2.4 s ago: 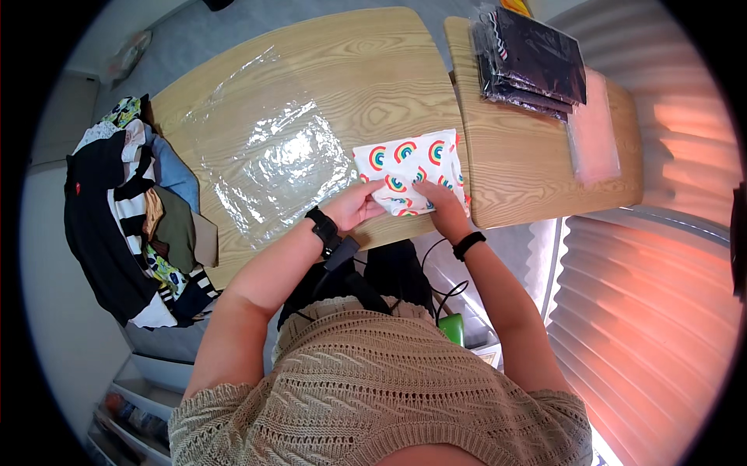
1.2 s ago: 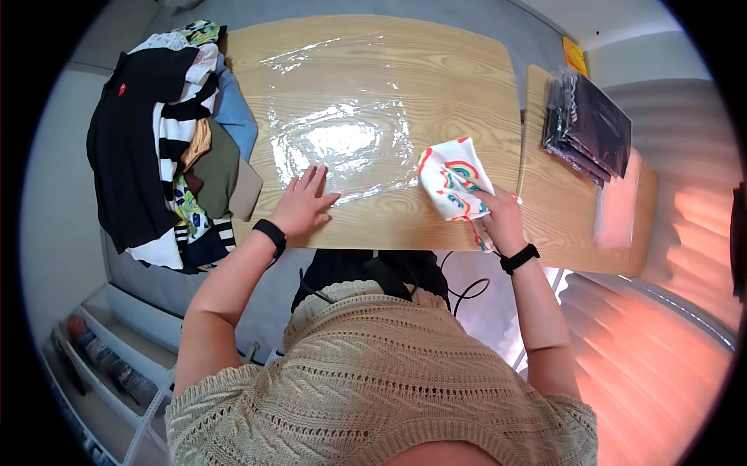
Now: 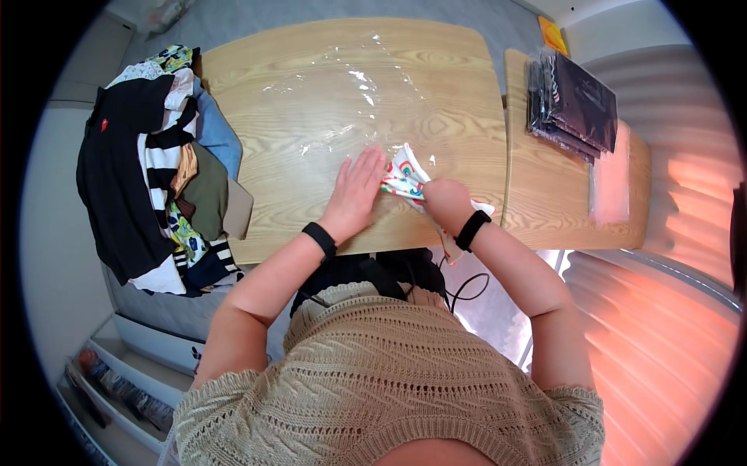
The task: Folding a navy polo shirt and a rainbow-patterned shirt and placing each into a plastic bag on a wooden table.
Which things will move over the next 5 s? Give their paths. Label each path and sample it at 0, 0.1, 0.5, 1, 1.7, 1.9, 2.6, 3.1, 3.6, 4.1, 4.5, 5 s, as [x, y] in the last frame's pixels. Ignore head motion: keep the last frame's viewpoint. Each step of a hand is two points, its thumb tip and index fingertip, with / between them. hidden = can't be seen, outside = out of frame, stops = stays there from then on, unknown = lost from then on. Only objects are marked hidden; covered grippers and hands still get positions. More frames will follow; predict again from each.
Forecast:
white rainbow-patterned shirt: [409, 181] [409, 171] [402, 144] [395, 154] [385, 140] [404, 120] [379, 96] [380, 97] [381, 99] [380, 102] [404, 109] [431, 131]
clear plastic bag: [350, 116] [353, 117] [372, 139] [372, 127] [374, 134] [397, 144] [384, 137] [387, 140] [386, 137] [387, 139] [408, 150] [435, 170]
left hand: [367, 197]/[383, 156] [373, 200]/[389, 161] [394, 218]/[416, 183] [368, 209]/[352, 206] [369, 224]/[367, 230] [369, 230]/[367, 236] [367, 236]/[362, 243] [322, 185]/[317, 186] [344, 158]/[356, 135] [318, 172]/[339, 156] [322, 158]/[339, 141] [386, 198]/[403, 172]
right hand: [428, 196]/[431, 199] [424, 191]/[429, 193] [409, 167]/[418, 169] [422, 152]/[435, 151] [401, 148]/[388, 145] [403, 140]/[395, 132] [370, 136]/[366, 133] [428, 201]/[420, 194] [445, 153]/[443, 130] [448, 175]/[440, 164] [474, 156]/[467, 150] [500, 149]/[491, 143]

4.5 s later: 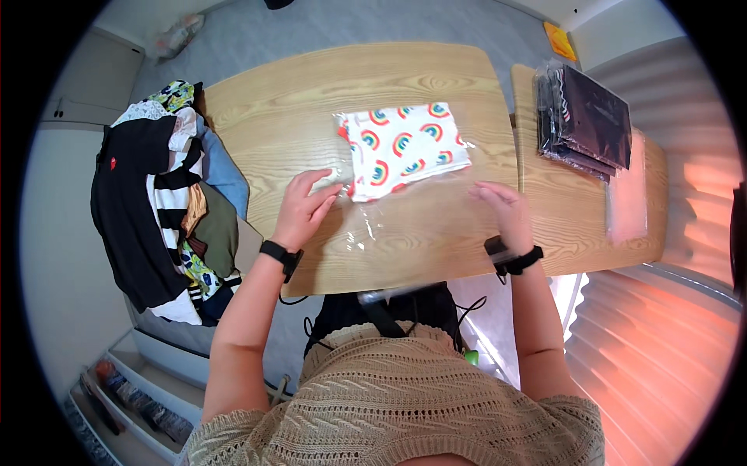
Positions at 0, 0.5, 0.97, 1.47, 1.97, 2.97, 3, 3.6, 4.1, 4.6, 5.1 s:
white rainbow-patterned shirt: [404, 147] [432, 170] [409, 206] [400, 118] [389, 182] [388, 183] [389, 183] stops
clear plastic bag: [411, 189] [440, 209] [417, 211] [408, 134] [391, 219] [394, 183] stops
left hand: [325, 199]/[341, 182] [392, 237]/[409, 210] [324, 137]/[346, 141] [323, 171]/[329, 157] [323, 243]/[340, 226] [328, 208]/[331, 216] [330, 207]/[331, 216] [349, 201]/[343, 183] [384, 197]/[387, 167] unknown
right hand: [480, 190]/[473, 184] [506, 185]/[496, 178] [567, 149]/[559, 146] [524, 171]/[518, 169] [454, 256]/[445, 224] [454, 215]/[454, 225] [455, 215]/[456, 225] [396, 197]/[403, 171] [392, 197]/[402, 169] [392, 198]/[401, 170] [408, 190]/[422, 163]

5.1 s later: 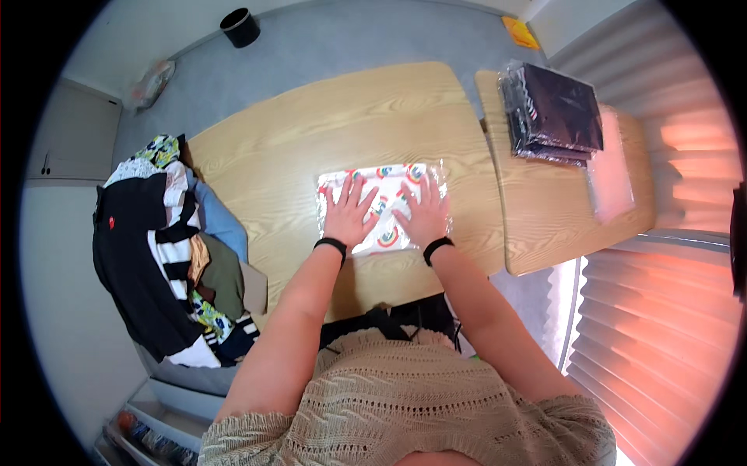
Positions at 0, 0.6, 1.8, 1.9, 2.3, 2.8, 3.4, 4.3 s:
white rainbow-patterned shirt: [381, 207] [379, 210] [378, 211] [379, 211] [374, 211] [385, 207] [381, 234] [379, 232]
clear plastic bag: [384, 207] [383, 210] [384, 212] [385, 211] [378, 211] [387, 206] [384, 232] [382, 232]
right hand: [395, 212]/[404, 184] [394, 215]/[404, 186] [386, 221]/[393, 194] [387, 220]/[395, 193] [407, 233]/[401, 201] [448, 248]/[434, 236] [455, 226]/[456, 226] [431, 234]/[431, 235]

